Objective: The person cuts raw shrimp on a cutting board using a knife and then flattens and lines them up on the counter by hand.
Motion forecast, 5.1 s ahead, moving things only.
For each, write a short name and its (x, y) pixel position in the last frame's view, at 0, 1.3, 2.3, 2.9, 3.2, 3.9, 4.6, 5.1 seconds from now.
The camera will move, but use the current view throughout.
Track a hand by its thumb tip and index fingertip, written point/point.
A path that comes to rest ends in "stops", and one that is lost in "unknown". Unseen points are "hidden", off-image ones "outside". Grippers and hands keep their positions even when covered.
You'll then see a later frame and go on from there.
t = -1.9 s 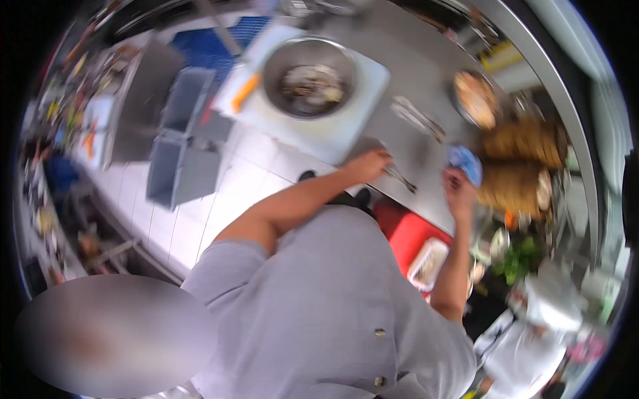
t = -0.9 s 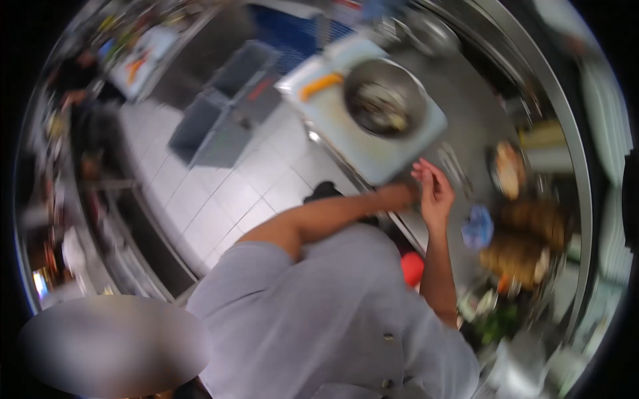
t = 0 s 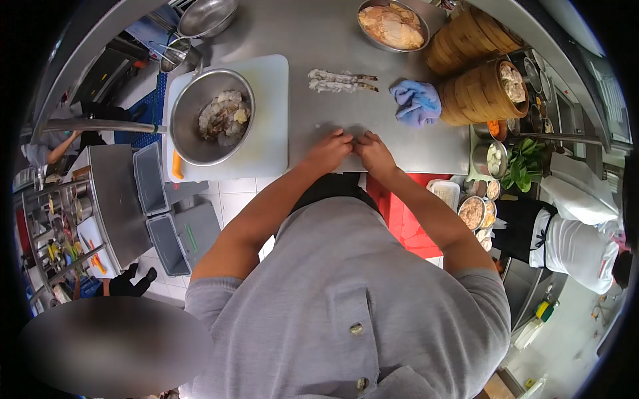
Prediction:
peeled raw shrimp with tail: (354, 143) (333, 149) hidden (362, 146) (357, 146) (346, 148) (347, 146) (340, 90)
left hand: (348, 151)/(347, 148) (328, 154)/(330, 149) (352, 149)/(352, 148) (356, 150)/(355, 150) (354, 149)/(356, 150) (342, 151)/(342, 151) (327, 154)/(329, 144) (316, 97)/(319, 88)
right hand: (359, 153)/(355, 150) (341, 154)/(337, 146) (364, 151)/(360, 150) (368, 153)/(363, 151) (367, 151)/(360, 149) (350, 151)/(348, 149) (364, 156)/(363, 146) (359, 97)/(357, 90)

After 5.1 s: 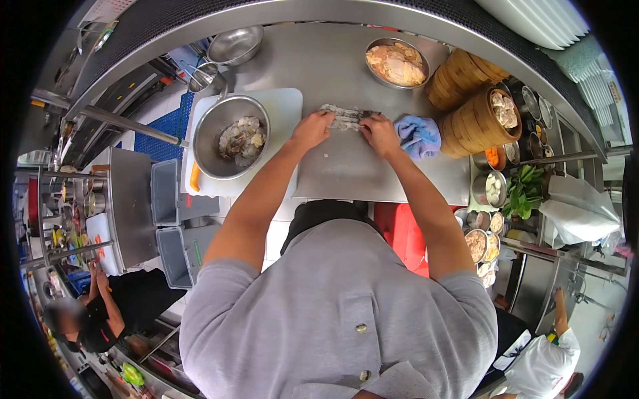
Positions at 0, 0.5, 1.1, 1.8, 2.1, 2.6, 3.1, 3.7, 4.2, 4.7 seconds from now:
peeled raw shrimp with tail: hidden hidden hidden (244, 112) (309, 129) (350, 170) (341, 172) (344, 165) (343, 166) (340, 172)
left hand: (325, 128)/(328, 121) (325, 126)/(326, 125) (319, 131)/(320, 132) (249, 126)/(233, 116) (310, 121)/(309, 111) (340, 175)/(341, 163) (338, 175)/(340, 169) (336, 175)/(337, 175) stops
right hand: (363, 130)/(362, 124) (361, 130)/(359, 127) (360, 129)/(358, 125) (276, 150)/(278, 134) (313, 143)/(319, 132) (363, 175)/(365, 169) (346, 177)/(345, 170) stops

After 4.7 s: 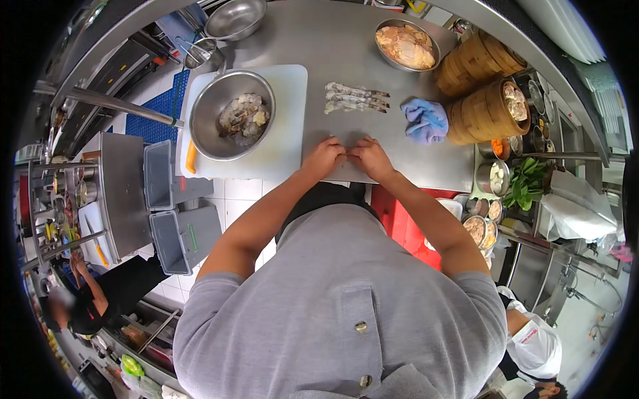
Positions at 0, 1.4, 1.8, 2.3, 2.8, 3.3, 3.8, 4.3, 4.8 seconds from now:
peeled raw shrimp with tail: (346, 153) hidden (367, 155) (368, 150) (359, 155) (358, 152) (355, 154) (352, 156) (355, 115)
left hand: (344, 158)/(344, 155) (347, 159)/(349, 156) (361, 160)/(362, 157) (360, 159)/(362, 158) (356, 161)/(356, 157) (350, 160)/(352, 159) (347, 158)/(346, 159) (341, 160)/(340, 150) (333, 113)/(335, 111)
right hand: (351, 158)/(349, 155) (363, 162)/(357, 159) (375, 161)/(370, 159) (372, 162)/(369, 160) (365, 159)/(363, 156) (365, 163)/(362, 162) (355, 158)/(354, 158) (368, 163)/(366, 154) (372, 120)/(371, 115)

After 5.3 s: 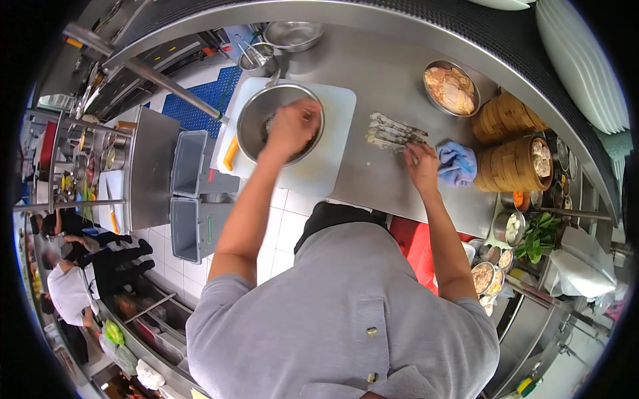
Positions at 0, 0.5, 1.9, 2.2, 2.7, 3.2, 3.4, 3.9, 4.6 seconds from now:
peeled raw shrimp with tail: hidden (304, 112) (381, 182) (383, 177) (381, 178) (381, 177) (381, 175) (379, 178) (384, 177)
left hand: (321, 119)/(320, 108) (302, 116)/(297, 110) (377, 185)/(381, 179) (372, 184)/(376, 182) (373, 180)/(374, 177) (372, 181)/(374, 181) (371, 180)/(375, 179) (369, 184)/(372, 183) (375, 180)/(378, 180)
right hand: (406, 152)/(409, 144) (349, 146)/(352, 140) (384, 189)/(383, 182) (387, 182)/(386, 179) (389, 184)/(389, 181) (381, 183)/(381, 182) (383, 182)/(382, 182) stops

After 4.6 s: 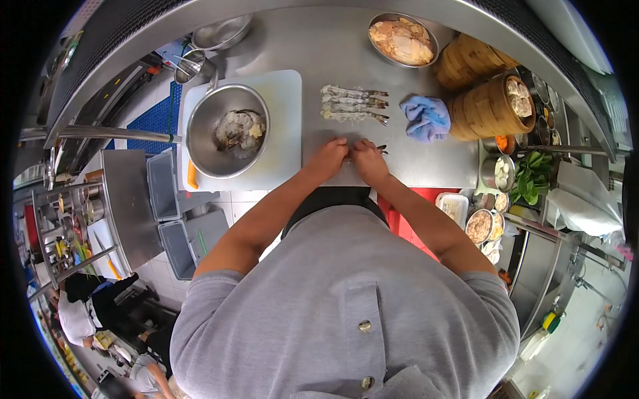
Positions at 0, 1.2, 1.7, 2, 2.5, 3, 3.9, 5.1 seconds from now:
peeled raw shrimp with tail: (350, 151) (366, 154) (369, 146) (371, 155) (374, 150) (360, 154) hidden hidden
left hand: (341, 156)/(345, 156) (359, 161)/(361, 157) (361, 156)/(362, 156) (367, 158)/(366, 158) (364, 158)/(367, 157) (342, 155)/(344, 149) (344, 139)/(345, 130) (209, 227)/(196, 225)
right hand: (354, 158)/(351, 157) (370, 162)/(370, 159) (372, 158)/(371, 157) (375, 163)/(374, 157) (375, 161)/(374, 160) (379, 159)/(377, 151) (345, 134)/(342, 125) (235, 144)/(229, 140)

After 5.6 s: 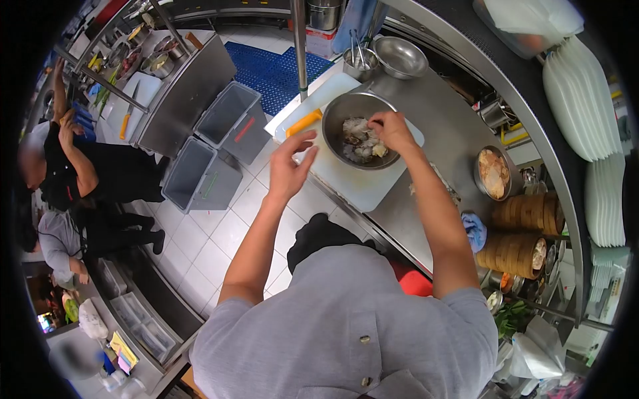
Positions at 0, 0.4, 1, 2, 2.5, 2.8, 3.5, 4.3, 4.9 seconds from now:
peeled raw shrimp with tail: (365, 127) (415, 167) (416, 229) (410, 222) (410, 222) (414, 225) (417, 223) (423, 231) (414, 225)
left hand: (314, 148)/(310, 131) (413, 178)/(415, 154) (410, 229)/(418, 222) (403, 222)/(404, 222) (402, 220)/(405, 217) (408, 227)/(410, 223) (407, 224)/(408, 223) (415, 232)/(414, 233) (409, 228)/(408, 227)
right hand: (373, 127)/(371, 121) (441, 165)/(437, 164) (420, 242)/(423, 237) (409, 226)/(409, 224) (415, 230)/(415, 225) (413, 232)/(414, 227) (416, 234)/(414, 230) (420, 241)/(419, 238) (413, 231)/(412, 230)

